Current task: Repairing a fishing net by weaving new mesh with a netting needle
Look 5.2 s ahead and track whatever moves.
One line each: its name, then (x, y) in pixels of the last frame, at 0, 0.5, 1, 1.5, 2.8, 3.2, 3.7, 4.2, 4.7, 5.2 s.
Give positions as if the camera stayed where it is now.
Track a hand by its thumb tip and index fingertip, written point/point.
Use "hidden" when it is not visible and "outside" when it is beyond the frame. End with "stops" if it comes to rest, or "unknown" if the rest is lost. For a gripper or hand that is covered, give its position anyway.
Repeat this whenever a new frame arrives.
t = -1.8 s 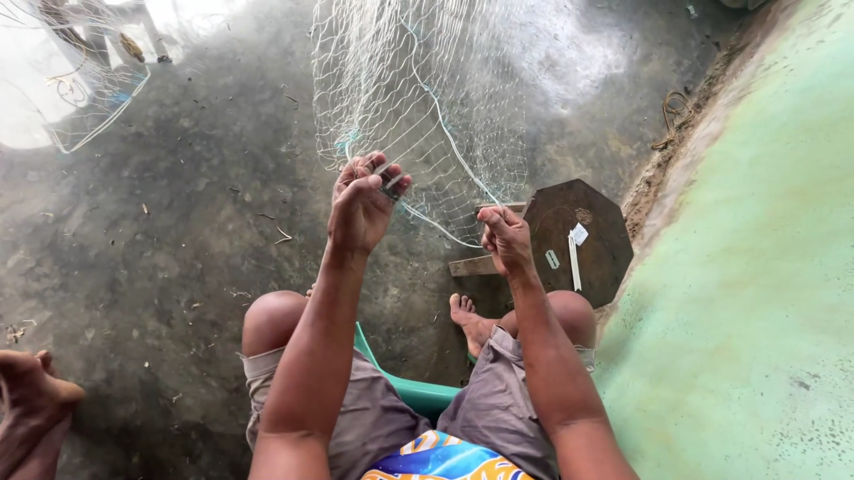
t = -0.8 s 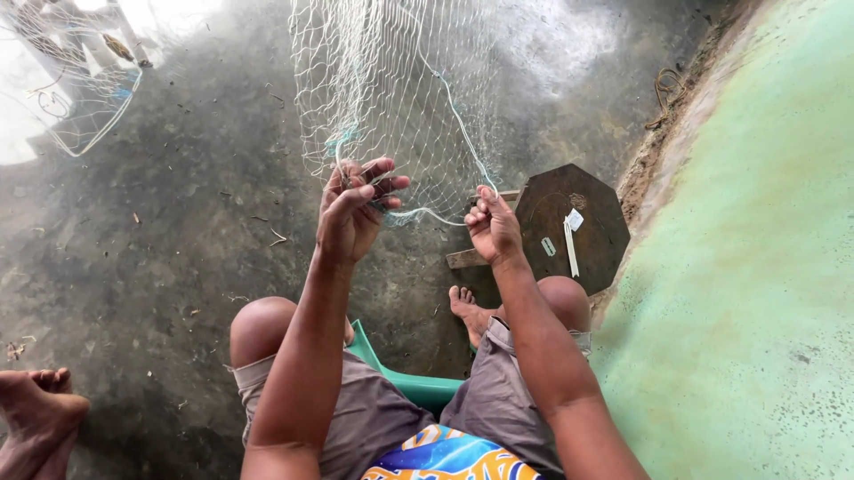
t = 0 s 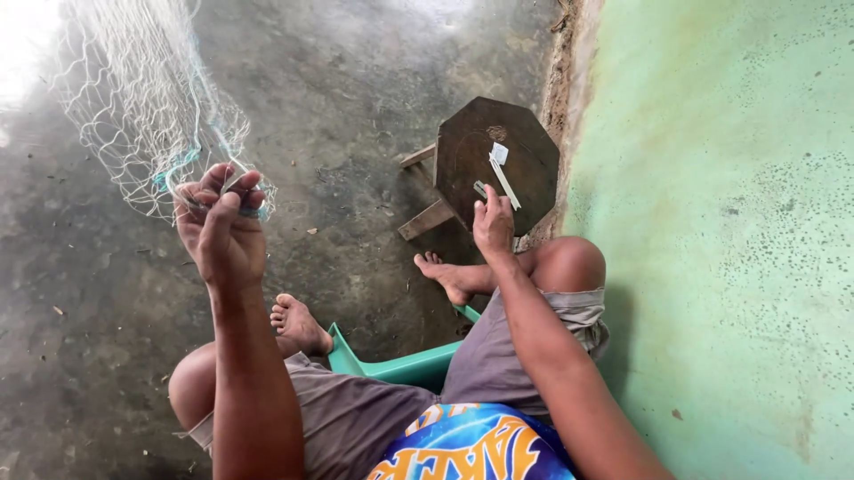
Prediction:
white fishing net with blue-tied edge rope: (153, 100) (168, 106) (160, 106) (158, 113) (189, 129) (194, 131) (192, 136) stops
metal razor blade: (480, 189) (464, 216) (409, 215) (281, 194) (238, 203) (237, 205) (239, 205) (238, 205) (233, 208) (239, 219)
left hand: (234, 194)/(211, 200) (241, 195)/(217, 203) (241, 189)/(224, 202) (251, 200)/(223, 198) (227, 182)/(245, 172) (223, 180)/(248, 172) (221, 180)/(248, 172) (220, 181)/(247, 172) (218, 182)/(246, 172) (210, 183)/(246, 174)
right hand: (479, 202)/(485, 184) (460, 223)/(470, 215) (432, 195)/(433, 196) (329, 184)/(331, 169) (294, 187)/(303, 181) (291, 189)/(301, 184) (292, 190)/(301, 183) (290, 190)/(299, 183) (287, 190)/(294, 185) (291, 205)/(293, 197)

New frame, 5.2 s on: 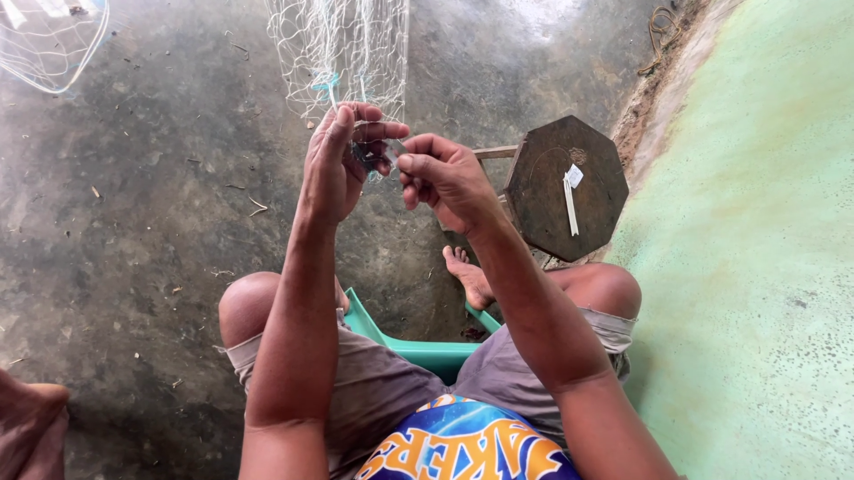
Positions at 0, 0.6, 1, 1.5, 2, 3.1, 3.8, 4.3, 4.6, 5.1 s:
white fishing net with blue-tied edge rope: (342, 61) (336, 44) (361, 63) (372, 61) (373, 56) (354, 42) (360, 45) (367, 52) stops
metal razor blade: (396, 152) (431, 137) (479, 163) (483, 173) (483, 173) (458, 165) (423, 128) (424, 130) (425, 129) (417, 127)
left hand: (343, 110)/(372, 112) (360, 123)/(361, 122) (356, 119)/(357, 120) (365, 118)/(363, 118) (370, 122)/(366, 120) (397, 139)/(394, 136) (408, 146)/(400, 147) (414, 150)/(408, 151) stops
right hand: (401, 157)/(402, 150) (440, 130)/(433, 131) (483, 165)/(477, 164) (487, 181)/(482, 180) (484, 179)/(478, 183) (465, 163)/(464, 163) (423, 137)/(426, 133) stops

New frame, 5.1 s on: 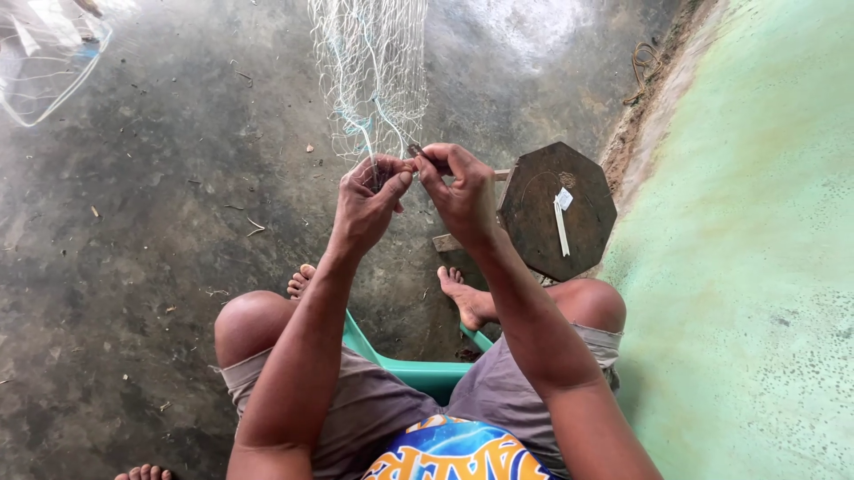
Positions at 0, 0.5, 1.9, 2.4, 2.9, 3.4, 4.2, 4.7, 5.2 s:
white fishing net with blue-tied edge rope: (371, 83) (359, 87) (364, 81) (349, 79) (352, 84) (356, 87) (353, 93) stops
metal razor blade: (415, 151) hidden (445, 173) (426, 159) (414, 167) (418, 163) (423, 160) (419, 166) (416, 185)
left hand: (412, 174)/(406, 175) (382, 158)/(385, 155) (405, 172)/(386, 155) (410, 167)/(389, 148) (413, 171)/(393, 154) (415, 178)/(397, 158) stops
right hand: (421, 156)/(423, 156) (434, 168)/(427, 169) (453, 168)/(447, 169) (426, 167)/(428, 161) (412, 172)/(412, 167) (417, 166)/(416, 171) (422, 162)/(418, 170) (422, 167)/(418, 172) (420, 188)/(421, 190)

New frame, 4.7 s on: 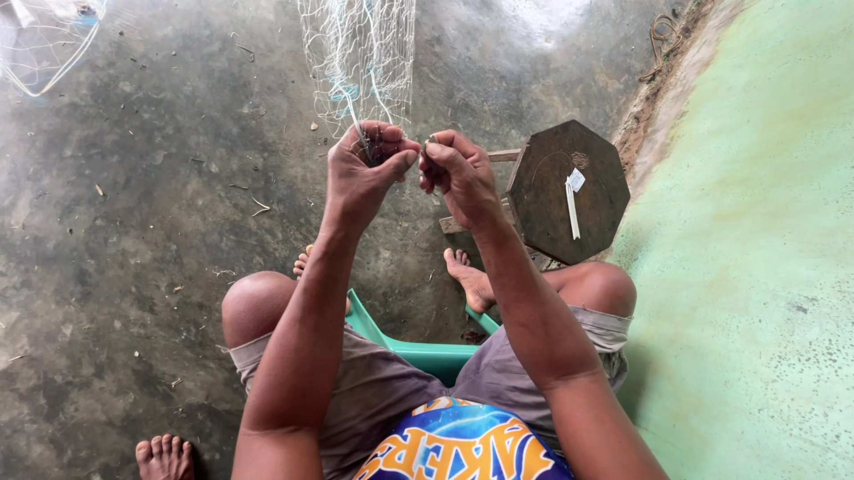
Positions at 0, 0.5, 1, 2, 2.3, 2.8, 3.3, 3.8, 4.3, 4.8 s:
white fishing net with blue-tied edge rope: (358, 69) (362, 67) (351, 65) (393, 66) (379, 63) (373, 62) (369, 65) (364, 64) (368, 57) (358, 42)
metal razor blade: (427, 144) (424, 164) hidden hidden hidden hidden hidden hidden hidden hidden
left hand: (417, 154)/(397, 136) (419, 157)/(402, 139) (397, 150)/(384, 130) (387, 126)/(375, 120) (410, 126)/(380, 102) (409, 124)/(377, 86) (398, 118)/(372, 88) (388, 109)/(368, 82) stops
right hand: (431, 145)/(427, 150) (428, 168)/(429, 169) (428, 161)/(422, 162) (499, 203)/(492, 205) (494, 205)/(487, 208) (492, 209)/(485, 212) (488, 210)/(480, 213) (483, 213)/(474, 218) (487, 210)/(479, 215) (479, 204)/(471, 208)

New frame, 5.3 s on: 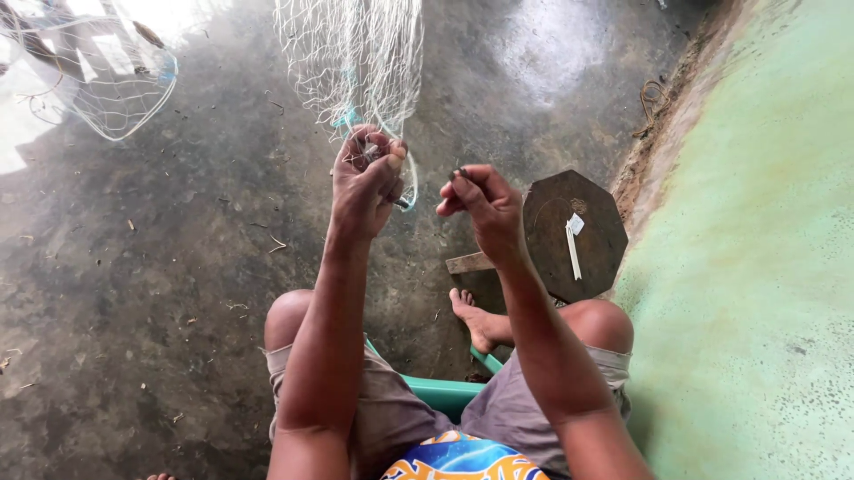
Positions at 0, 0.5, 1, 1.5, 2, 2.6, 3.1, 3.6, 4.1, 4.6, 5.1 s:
white fishing net with blue-tied edge rope: (351, 73) (351, 75) (358, 79) (358, 82) (355, 83) (357, 80) (337, 85) (352, 101) (383, 98) (393, 103) (402, 68)
metal razor blade: (456, 175) (415, 153) (412, 155) (414, 155) (412, 156) (413, 153) (487, 230) (540, 251) (548, 247) stops
cream netting needle: (574, 252) (574, 252) (574, 252) (574, 252) (574, 252) (574, 252) (574, 252) (574, 252) (567, 238) (678, 180) (524, 144)
left hand: (403, 156)/(381, 137) (405, 155)/(381, 139) (410, 158)/(384, 141) (410, 161)/(384, 144) (410, 162)/(387, 146) (413, 161)/(386, 149) (367, 146)/(354, 150) (342, 150)/(329, 158) (347, 156)/(339, 166) (356, 174)/(352, 180) (382, 154)/(386, 152)
right hand: (458, 181)/(455, 179) (415, 160)/(415, 157) (410, 162)/(412, 160) (413, 164)/(413, 160) (411, 164)/(413, 162) (411, 163)/(414, 160) (486, 235)/(485, 232) (545, 255)/(541, 254) (569, 243)/(574, 244) (671, 187)/(675, 187) (521, 158)/(520, 148)

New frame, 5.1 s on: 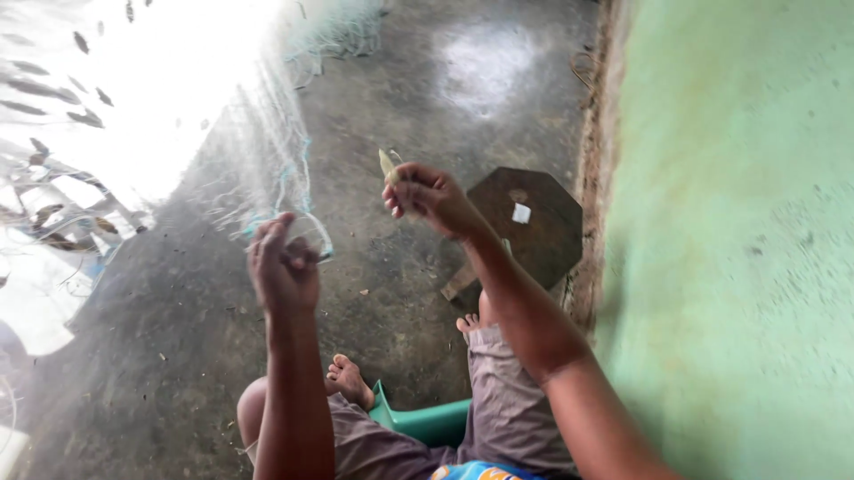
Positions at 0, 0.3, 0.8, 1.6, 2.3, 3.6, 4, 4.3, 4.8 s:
white fishing net with blue-tied edge rope: (267, 160) (246, 152) (298, 155) (284, 165) (255, 172) (231, 170) (227, 168) (225, 168) (240, 166)
cream netting needle: (391, 176) (349, 221) (405, 187) (392, 213) (373, 217) (303, 226) (302, 220) (294, 218) (286, 212)
left hand: (280, 229)/(283, 226) (283, 237)/(289, 229) (287, 229)/(284, 225) (274, 209)/(274, 211) (273, 213)/(270, 214) (258, 236)/(261, 237) (264, 236)/(267, 237) (272, 235)/(273, 235) (300, 232)/(293, 229)
right hand: (395, 187)/(392, 179) (348, 215)/(343, 216) (416, 178)/(408, 178) (401, 205)/(393, 205) (379, 210)/(371, 211) (307, 230)/(301, 225) (306, 224)/(302, 218) (297, 223)/(297, 218) (309, 219)/(305, 208)

